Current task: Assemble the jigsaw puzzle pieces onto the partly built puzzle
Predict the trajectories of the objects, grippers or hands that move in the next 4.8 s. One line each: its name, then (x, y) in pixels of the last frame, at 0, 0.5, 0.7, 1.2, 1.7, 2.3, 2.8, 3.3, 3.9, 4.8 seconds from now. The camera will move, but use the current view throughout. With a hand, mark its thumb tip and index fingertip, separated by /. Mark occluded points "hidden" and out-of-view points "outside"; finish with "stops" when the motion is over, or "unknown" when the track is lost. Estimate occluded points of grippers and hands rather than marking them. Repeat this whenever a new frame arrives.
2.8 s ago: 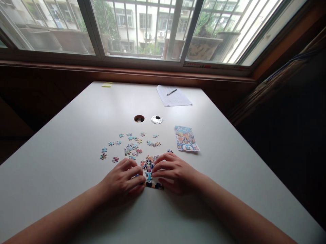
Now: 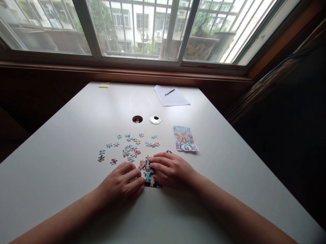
left hand: (141, 184)/(145, 183) (141, 184)/(145, 183) (142, 183)/(145, 183) (142, 184)/(145, 183) (141, 184)/(148, 180) (142, 184)/(148, 180) (141, 188)/(148, 185) (141, 186)/(148, 182) (125, 163)/(130, 163) (120, 156)/(124, 156)
right hand: (154, 175)/(151, 168) (155, 175)/(151, 169) (155, 175)/(151, 169) (155, 175)/(151, 169) (156, 182)/(150, 178) (156, 186)/(153, 183) (156, 186)/(153, 181) (158, 185)/(153, 182) (179, 152)/(173, 156) (203, 137)/(186, 145)

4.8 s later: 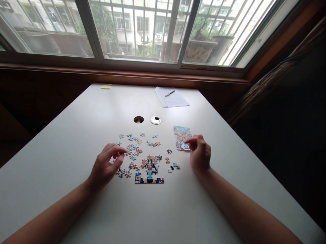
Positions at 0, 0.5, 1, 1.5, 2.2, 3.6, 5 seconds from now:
left hand: (123, 154)/(127, 154) (121, 151)/(124, 150) (119, 147)/(123, 145) (120, 146)/(123, 144) (121, 150)/(126, 149) (135, 189)/(147, 188) (135, 189)/(150, 182)
right hand: (202, 136)/(186, 144) (199, 135)/(183, 144) (195, 135)/(181, 144) (193, 137)/(180, 146) (179, 140)/(175, 147) (165, 148)/(162, 148) (155, 173)/(146, 161)

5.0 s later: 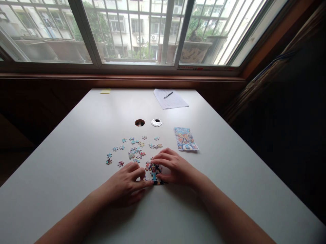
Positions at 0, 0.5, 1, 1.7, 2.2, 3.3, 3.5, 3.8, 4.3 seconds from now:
left hand: (141, 191)/(155, 184) (142, 188)/(155, 183) (139, 183)/(147, 183) (123, 164)/(124, 177) (116, 155)/(123, 161) (120, 156)/(127, 162) stops
right hand: (159, 175)/(150, 164) (164, 159)/(158, 157) (167, 160)/(173, 170) (198, 138)/(186, 145) (202, 136)/(191, 139) (183, 171)/(176, 165) (181, 170)/(177, 166) (182, 168)/(177, 166) (184, 167)/(181, 165)

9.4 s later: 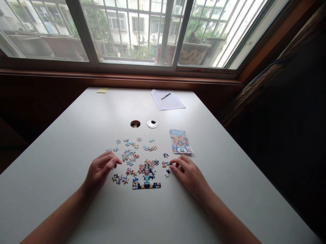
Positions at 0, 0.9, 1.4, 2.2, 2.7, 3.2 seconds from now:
dark blue and white jigsaw piece: (168, 164) (169, 165) (168, 168) (158, 173) stops
left hand: (115, 159)/(119, 165) (119, 161)/(122, 167) (124, 171)/(128, 176) (133, 185)/(142, 184) (140, 191)/(150, 183) (141, 191)/(151, 184)
right hand: (173, 166)/(171, 165) (173, 165)/(171, 165) (173, 168)/(172, 169) (164, 172)/(162, 171) stops

